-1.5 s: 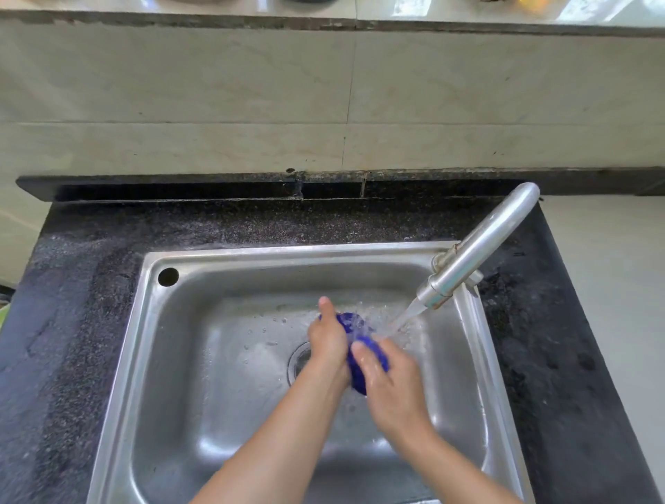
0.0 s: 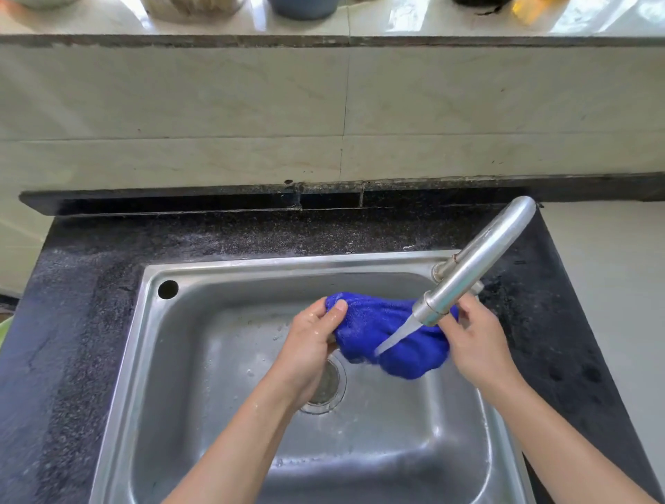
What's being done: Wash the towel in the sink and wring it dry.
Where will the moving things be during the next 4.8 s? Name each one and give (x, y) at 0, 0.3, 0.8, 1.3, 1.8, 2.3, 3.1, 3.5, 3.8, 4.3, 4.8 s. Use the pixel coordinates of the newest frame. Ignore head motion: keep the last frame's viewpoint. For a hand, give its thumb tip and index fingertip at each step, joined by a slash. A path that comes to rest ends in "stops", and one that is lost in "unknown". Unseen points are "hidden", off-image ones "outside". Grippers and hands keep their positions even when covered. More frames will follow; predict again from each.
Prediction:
blue towel: (390, 333) (366, 340) (369, 332) (366, 341) (349, 352) (359, 368) (351, 340) (359, 355) (360, 344) (378, 365) (356, 362)
left hand: (345, 305)/(361, 306) (332, 307)/(362, 320) (339, 302)/(361, 314) (355, 294)/(368, 316) (344, 306)/(351, 332) (354, 313)/(358, 336) (310, 294)/(325, 316) (336, 321)/(365, 334) (336, 307)/(363, 328) (375, 331)/(388, 352) (338, 333)/(340, 304)
right hand: (432, 304)/(430, 308) (399, 310)/(384, 312) (398, 299)/(398, 294) (372, 295)/(378, 324) (354, 337)/(352, 364) (365, 325)/(366, 359) (382, 356)/(389, 364) (346, 354)/(343, 366) (359, 335)/(366, 336) (385, 295)/(381, 330) (371, 369)/(381, 370)

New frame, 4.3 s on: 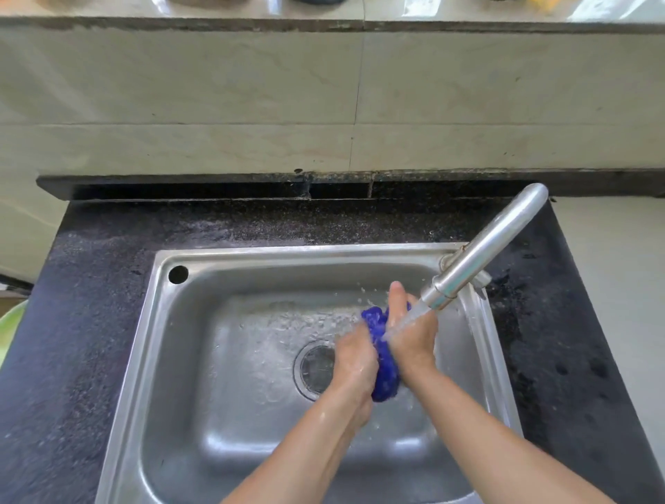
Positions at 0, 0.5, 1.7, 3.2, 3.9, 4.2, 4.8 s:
blue towel: (383, 353) (362, 349) (367, 337) (405, 365) (370, 393) (307, 406) (323, 455)
left hand: (382, 320)/(394, 340) (345, 320)/(347, 292) (319, 300)/(348, 315) (399, 292)/(393, 327) (318, 302)/(339, 337) (244, 375)/(257, 394) (297, 427)/(323, 417)
right hand: (392, 285)/(387, 319) (377, 356)/(386, 358) (408, 309)/(399, 324) (481, 270)/(480, 276) (384, 400)/(377, 378) (333, 370)/(335, 396) (380, 421)/(368, 429)

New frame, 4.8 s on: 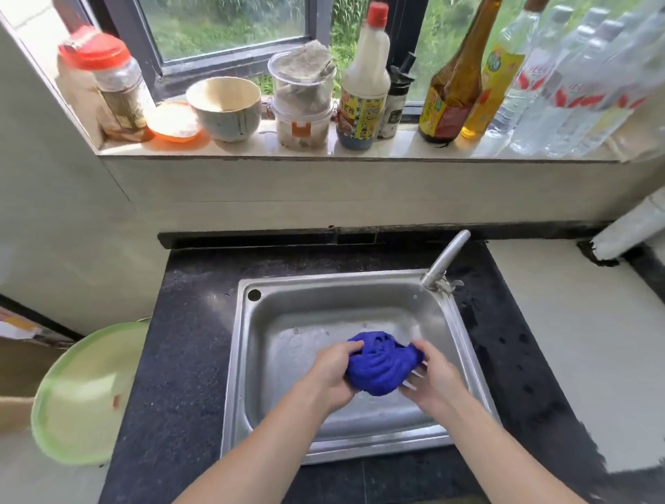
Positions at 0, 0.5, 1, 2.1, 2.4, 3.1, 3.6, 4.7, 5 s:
blue towel: (380, 363) (350, 361) (379, 356) (397, 335) (402, 337) (390, 337) (405, 335) (402, 343) (404, 343)
left hand: (366, 350)/(378, 346) (323, 305)/(326, 323) (343, 314)/(369, 338) (408, 340)/(403, 346) (432, 373)/(378, 295) (383, 348)/(377, 341) (427, 346)/(417, 360) (424, 350)/(411, 362) (422, 371)/(404, 366)
right hand: (407, 342)/(402, 346) (356, 339)/(359, 335) (397, 344)/(382, 352) (397, 301)/(382, 314) (397, 291)/(384, 325) (383, 301)/(382, 316) (395, 297)/(382, 296) (392, 308)/(376, 303) (382, 282)/(396, 307)

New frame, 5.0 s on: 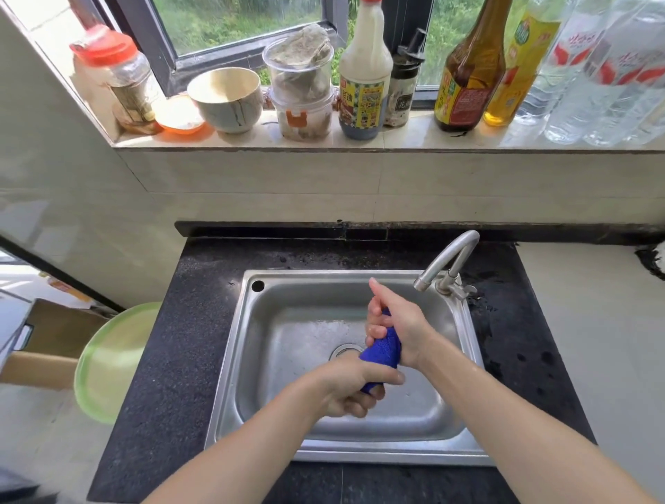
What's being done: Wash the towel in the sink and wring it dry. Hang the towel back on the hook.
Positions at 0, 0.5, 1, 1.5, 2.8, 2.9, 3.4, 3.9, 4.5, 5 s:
blue towel: (382, 351) (368, 345) (365, 360) (339, 356) (249, 287) (215, 267) outside hidden hidden hidden
left hand: (399, 384)/(381, 376) (362, 357)/(358, 351) (357, 376)/(349, 360) (337, 372)/(327, 345) (221, 220)/(210, 239) (113, 205)/(130, 217) unknown
right hand: (366, 283)/(377, 311) (381, 307)/(372, 314) (391, 327)/(376, 335) (340, 334)/(350, 329) (265, 283)/(236, 242) (286, 284)/(269, 285) outside unknown

